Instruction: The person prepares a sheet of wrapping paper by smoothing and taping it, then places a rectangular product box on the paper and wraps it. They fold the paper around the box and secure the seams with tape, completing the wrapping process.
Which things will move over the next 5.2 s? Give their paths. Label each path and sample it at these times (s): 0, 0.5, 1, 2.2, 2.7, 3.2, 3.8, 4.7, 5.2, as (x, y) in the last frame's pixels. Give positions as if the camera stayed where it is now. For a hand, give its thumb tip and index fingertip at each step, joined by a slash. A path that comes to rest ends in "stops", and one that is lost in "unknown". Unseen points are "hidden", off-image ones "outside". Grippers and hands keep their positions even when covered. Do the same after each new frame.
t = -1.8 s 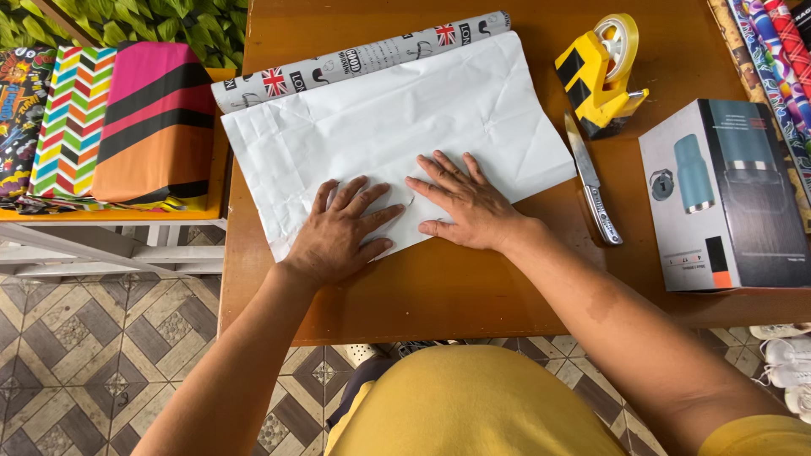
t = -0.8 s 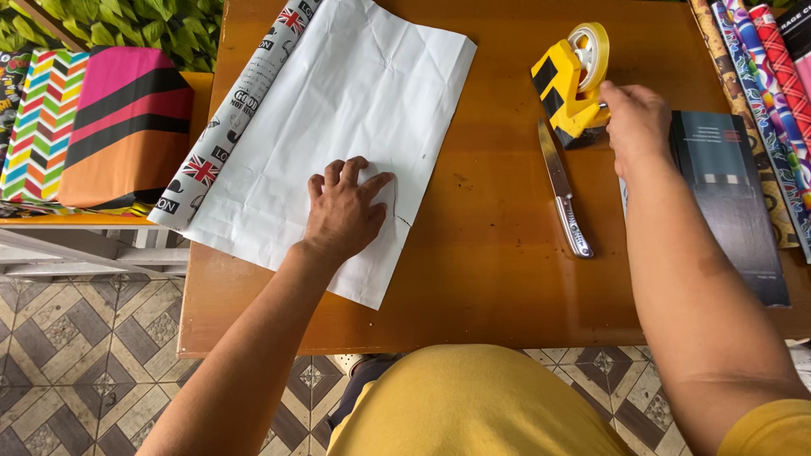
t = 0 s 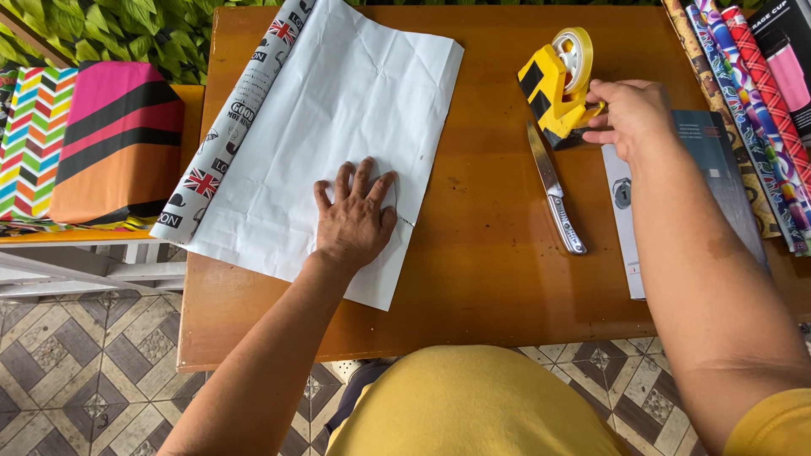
London-print wrapping paper roll with unrolled white sheet: (321, 146) (321, 146) (321, 146) (321, 146) (321, 146) (321, 146) (337, 143) (344, 146) (344, 146)
small piece of clear tape: hidden hidden hidden (427, 189) (420, 193) (436, 166) (402, 182) (398, 185) (394, 186)
left hand: (386, 213)/(388, 175) (388, 213)/(389, 177) (387, 214)/(388, 179) (419, 185)/(418, 189) (404, 183)/(408, 187) (382, 195)/(381, 177) (379, 230)/(391, 201) (390, 243)/(397, 218) (383, 239)/(397, 217)
right hand: (594, 82)/(594, 91) (606, 112)/(602, 117) (588, 132)/(585, 140) (451, 212)/(451, 216) (426, 192)/(422, 197) (445, 162)/(451, 163) (407, 187)/(415, 184) (402, 185)/(411, 186) (397, 187)/(404, 184)

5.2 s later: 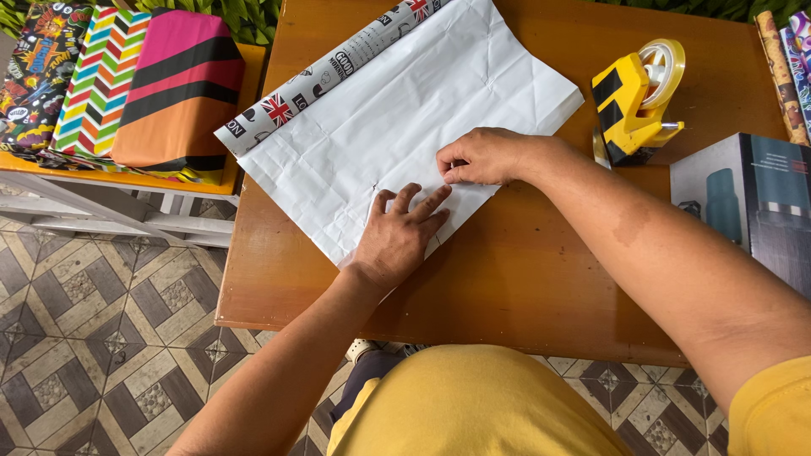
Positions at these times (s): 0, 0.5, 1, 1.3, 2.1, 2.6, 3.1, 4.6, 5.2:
London-print wrapping paper roll with unrolled white sheet: (399, 130) (399, 130) (399, 130) (399, 130) (399, 130) (399, 152) (393, 142) stops
yellow tape dispenser: (634, 105) (634, 105) (634, 105) (634, 105) (634, 105) (630, 111) (562, 173) (559, 180) (559, 180)
left hand: (426, 232)/(443, 212) (436, 238)/(446, 211) (427, 234)/(447, 213) (426, 235)/(446, 214) (421, 230)/(446, 213) (412, 230)/(433, 207) (422, 238)/(436, 211) (430, 220)/(437, 191) (429, 219)/(432, 193)
right hand: (447, 182)/(454, 181) (447, 185)/(455, 173) (454, 190)/(481, 149) (449, 182)/(480, 153) (506, 140)/(514, 135) (622, 144)/(647, 137) (552, 213)/(580, 203) (602, 224)/(591, 230) (576, 230)/(579, 239)

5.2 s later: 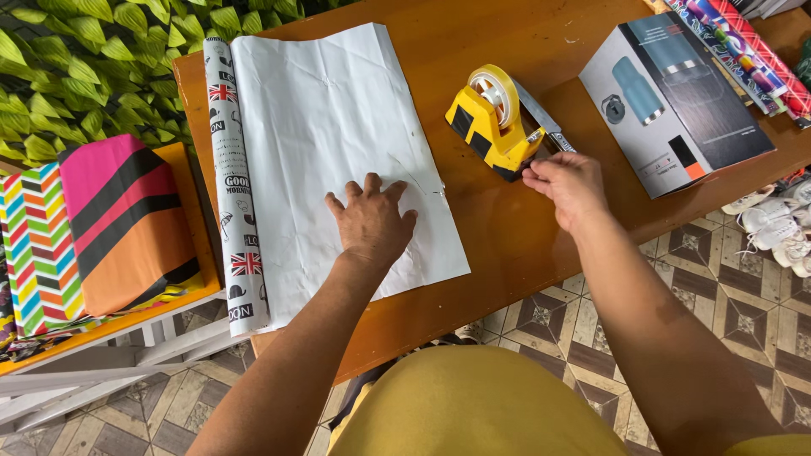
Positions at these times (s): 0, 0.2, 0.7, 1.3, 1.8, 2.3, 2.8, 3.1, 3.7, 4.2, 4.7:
small piece of clear tape: hidden (540, 166) (508, 202) (446, 210) (442, 200) (434, 189) (425, 176) stops
left hand: (407, 216)/(397, 192) (412, 197)/(404, 176) (504, 203)/(505, 198) (437, 207)/(433, 212) (424, 185)/(425, 192) (427, 177)/(420, 182) (415, 166)/(408, 169) stops
right hand: (533, 158)/(540, 164) (563, 166)/(556, 178) (515, 208)/(509, 218) (455, 235)/(444, 208) (469, 208)/(463, 193) (445, 197)/(447, 205) (431, 177)/(436, 188) (432, 181)/(436, 190) (434, 182)/(435, 190) (436, 189)/(463, 197) (436, 205)/(430, 181)

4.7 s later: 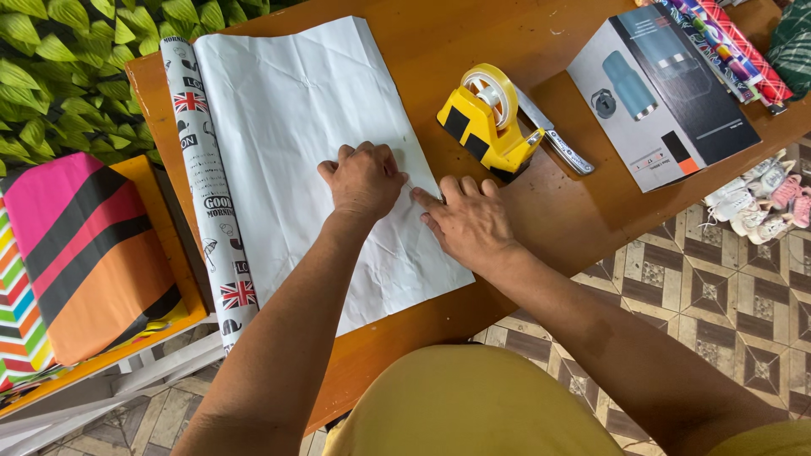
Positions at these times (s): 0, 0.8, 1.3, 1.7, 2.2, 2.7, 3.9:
London-print wrapping paper roll with unrolled white sheet: (309, 177) (309, 177) (307, 186) (332, 183) stops
yellow tape dispenser: (487, 123) (487, 123) (487, 123) (487, 123) (481, 118) (484, 119) (506, 130)
small piece of clear tape: hidden hidden hidden hidden hidden (524, 153) (451, 244)
left hand: (403, 180)/(393, 182) (416, 199)/(401, 171) (423, 230)/(428, 203) (442, 205)/(440, 178) (517, 174)/(501, 155) (517, 173)/(502, 156) (446, 238)/(441, 243)
right hand: (426, 220)/(417, 194) (446, 227)/(436, 203) (561, 119)/(554, 111) (535, 127)/(521, 141) (533, 117)/(533, 125) (531, 155)/(527, 163) (462, 254)/(457, 249)

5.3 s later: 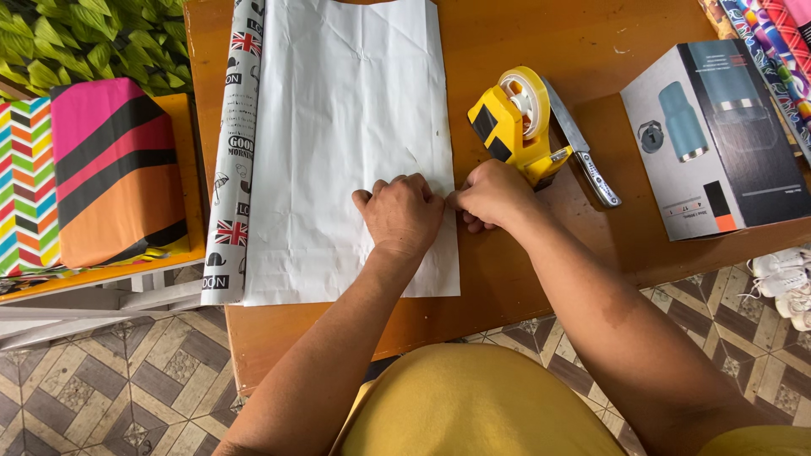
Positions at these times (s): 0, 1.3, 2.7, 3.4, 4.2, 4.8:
London-print wrapping paper roll with unrolled white sheet: (336, 149) (336, 149) (336, 149) (343, 146) (371, 157) (367, 157)
left hand: (429, 201)/(424, 207) (443, 204)/(410, 189) (416, 172)/(450, 166) (423, 180)/(435, 173) (448, 191)/(456, 169) (452, 196)/(459, 176)
right hand: (452, 201)/(467, 211) (445, 207)/(481, 219) (459, 223)/(469, 222) (442, 231)/(462, 208) (467, 194)/(477, 187) (465, 195)/(466, 198)

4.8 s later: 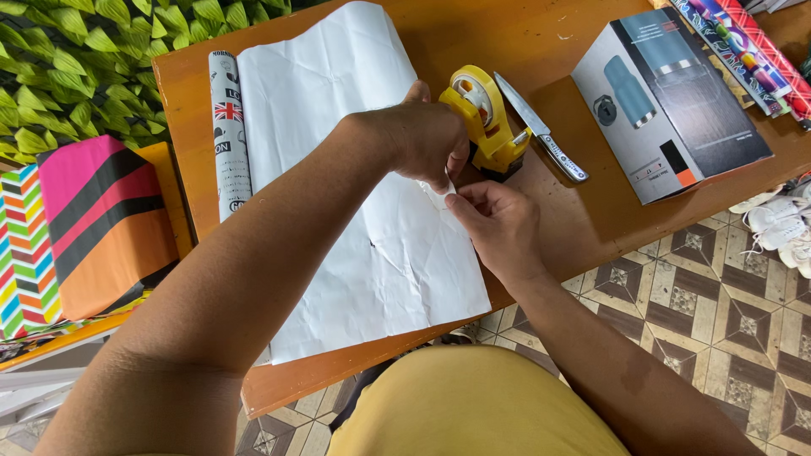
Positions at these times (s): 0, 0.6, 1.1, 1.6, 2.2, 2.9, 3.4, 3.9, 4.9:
London-print wrapping paper roll with unrolled white sheet: (348, 180) (350, 187) (341, 200) (334, 203) (318, 209) (332, 205) stops
left hand: (441, 203)/(445, 182) (447, 195)/(453, 190) (362, 246)/(369, 212) (381, 259)/(368, 214) (360, 240)/(360, 207) (381, 259)/(372, 214) (381, 260)/(372, 216) (380, 260)/(372, 216) (368, 250)/(372, 223)
right hand: (454, 200)/(456, 203) (452, 192)/(455, 198) (455, 194)/(454, 199) (459, 200)/(460, 205) (471, 189)/(405, 201) (431, 230)/(417, 212) (426, 231)/(411, 218) (428, 233)/(409, 225) (444, 222)/(412, 231)

